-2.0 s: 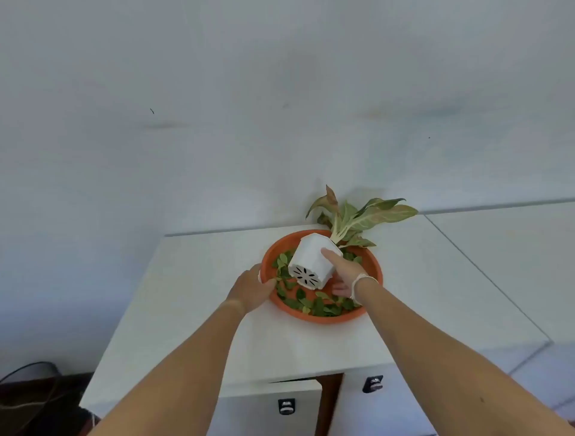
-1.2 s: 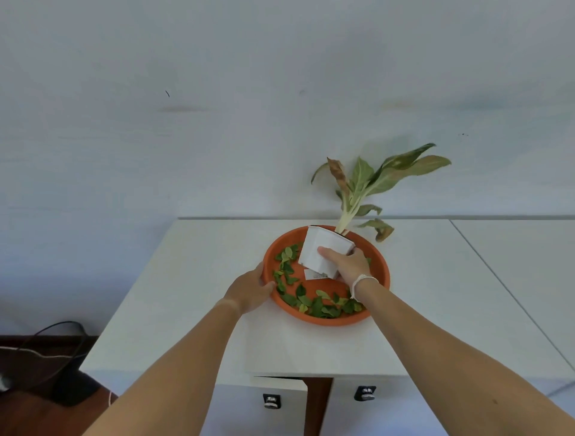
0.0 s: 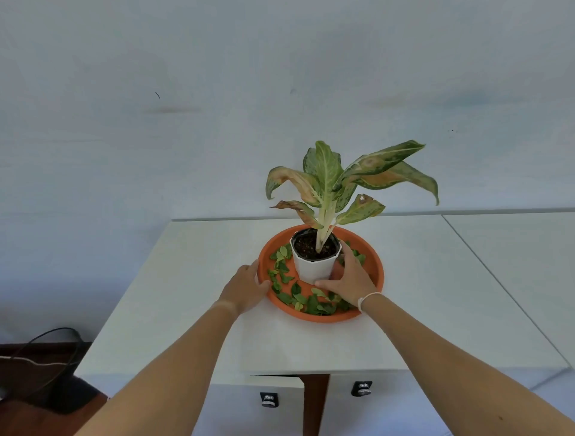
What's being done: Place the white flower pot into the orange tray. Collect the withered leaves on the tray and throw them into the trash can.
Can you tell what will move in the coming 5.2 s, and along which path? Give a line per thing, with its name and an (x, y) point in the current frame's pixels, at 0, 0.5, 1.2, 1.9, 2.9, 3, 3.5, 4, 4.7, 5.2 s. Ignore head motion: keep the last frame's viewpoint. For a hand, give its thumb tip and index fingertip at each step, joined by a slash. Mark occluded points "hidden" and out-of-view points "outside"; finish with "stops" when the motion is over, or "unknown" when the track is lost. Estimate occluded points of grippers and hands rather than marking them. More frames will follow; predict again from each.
handful of loose green leaves: (291, 296) (291, 296) (301, 299) (303, 298) (303, 297) (304, 297) (312, 298) (307, 286) (283, 286) (300, 280)
handful of loose green leaves: (323, 304) (323, 304) (325, 302) (322, 299) (339, 295) (344, 291) (350, 281) (358, 276) (360, 278) (363, 278)
left hand: (271, 278)/(267, 261) (290, 291)/(285, 260) (290, 289)/(294, 294) (306, 305)/(308, 295) (291, 292)/(303, 294) (293, 291)/(305, 294) (315, 306)/(313, 304) (307, 287)/(314, 293) (284, 282)/(288, 282) (304, 283)/(300, 298)
right hand: (311, 284)/(337, 240) (321, 302)/(343, 263) (325, 301)/(336, 297) (318, 310)/(313, 280) (338, 293)/(335, 290) (342, 288)/(342, 290) (346, 281)/(342, 270) (352, 277)/(348, 268) (353, 268)/(357, 269) (357, 264)/(357, 272)

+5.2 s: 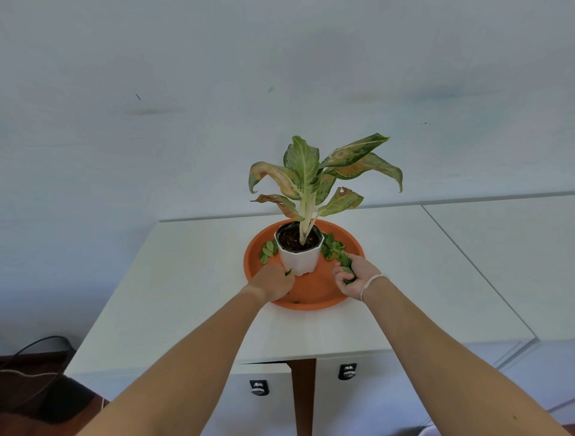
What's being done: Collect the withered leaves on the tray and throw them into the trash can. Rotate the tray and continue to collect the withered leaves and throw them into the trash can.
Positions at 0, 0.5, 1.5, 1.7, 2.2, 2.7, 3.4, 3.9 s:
handful of loose green leaves: (287, 273) (292, 282) (447, 299) (494, 350) outside outside outside outside
handful of loose green leaves: (347, 267) (352, 272) (525, 339) (565, 400) outside outside outside outside
left hand: (289, 274)/(285, 289) (294, 296)/(287, 291) (473, 298)/(475, 298) (533, 347)/(533, 346) (507, 434)/outside (484, 435)/outside (502, 424)/(506, 435) outside
right hand: (339, 254)/(339, 260) (344, 261)/(346, 268) (537, 320)/(546, 332) outside outside outside outside outside

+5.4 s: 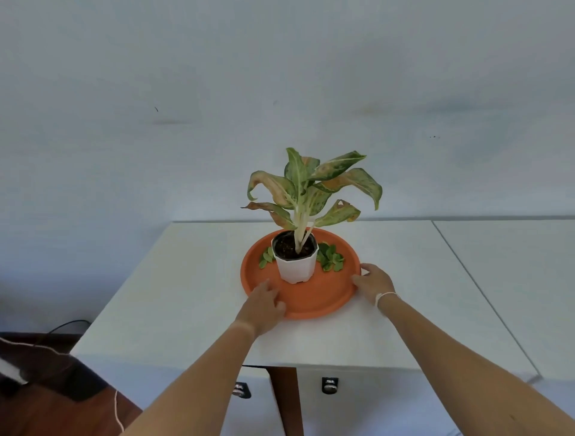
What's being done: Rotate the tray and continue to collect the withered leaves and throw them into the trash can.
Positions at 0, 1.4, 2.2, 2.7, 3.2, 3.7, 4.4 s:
round orange tray: (300, 273) (295, 265) (295, 273) (302, 261) (306, 264) (309, 272) (312, 271)
left hand: (280, 303)/(279, 304) (263, 291)/(252, 279) (250, 286)/(251, 271) (278, 289)/(271, 276) (268, 285)/(269, 272) (257, 279)/(265, 270) (265, 280)/(264, 266)
right hand: (353, 278)/(354, 269) (320, 295)/(319, 298) (349, 288)/(348, 292) (320, 295)/(320, 292) (333, 292)/(333, 294) (352, 288)/(352, 297) (349, 289)/(358, 297)

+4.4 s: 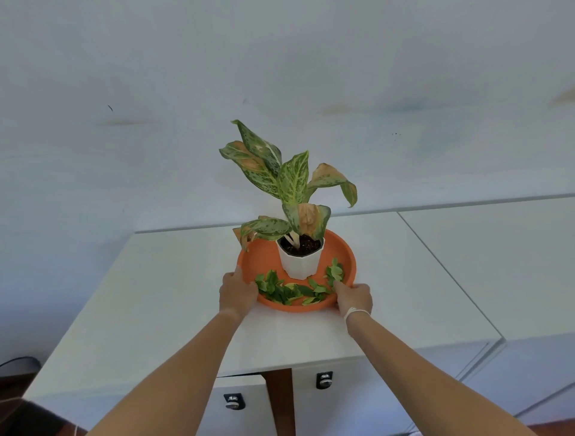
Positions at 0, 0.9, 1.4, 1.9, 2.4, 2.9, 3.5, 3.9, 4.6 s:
small bunch of green leaves: (277, 289) (284, 277) (285, 288) (283, 289) (283, 288) (282, 290) (282, 291) (281, 287) (258, 279)
small bunch of green leaves: (323, 285) (308, 288) (302, 296) (297, 299) (296, 295) (298, 297) (308, 282) (321, 275) (328, 275)
left hand: (249, 283)/(246, 269) (290, 291)/(278, 283) (274, 287)/(287, 289) (280, 295)/(285, 291) (268, 289)/(280, 294) (266, 289)/(276, 296) (277, 293)/(278, 296) (271, 286)/(281, 289) (254, 279)/(251, 274)
right hand: (334, 283)/(342, 290) (302, 300)/(319, 276) (310, 291)/(303, 291) (305, 293)/(311, 299) (306, 292)/(308, 289) (305, 291)/(298, 290) (307, 287)/(308, 286) (314, 273)/(313, 267) (325, 276)/(316, 266)

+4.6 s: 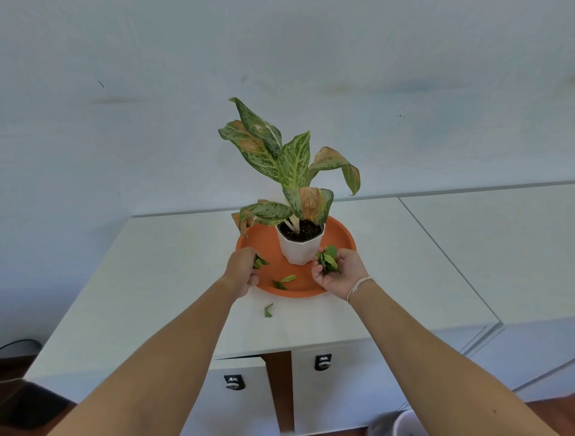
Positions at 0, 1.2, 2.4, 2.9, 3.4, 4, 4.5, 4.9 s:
small bunch of green leaves: (259, 262) (250, 298) (249, 294) (315, 288) (394, 280) (507, 384) (449, 428) outside
small bunch of green leaves: (328, 260) (302, 269) (285, 276) (321, 268) (449, 295) (554, 418) outside outside
left hand: (253, 264)/(251, 258) (273, 301)/(259, 296) (253, 290)/(251, 289) (273, 266)/(272, 279) (392, 269)/(387, 281) (530, 362)/(518, 375) (460, 406)/(464, 423) (455, 414)/(447, 427)
right hand: (325, 261)/(316, 251) (296, 253)/(299, 262) (285, 275)/(289, 278) (315, 257)/(316, 266) (442, 278)/(455, 292) (541, 398)/(561, 411) outside outside

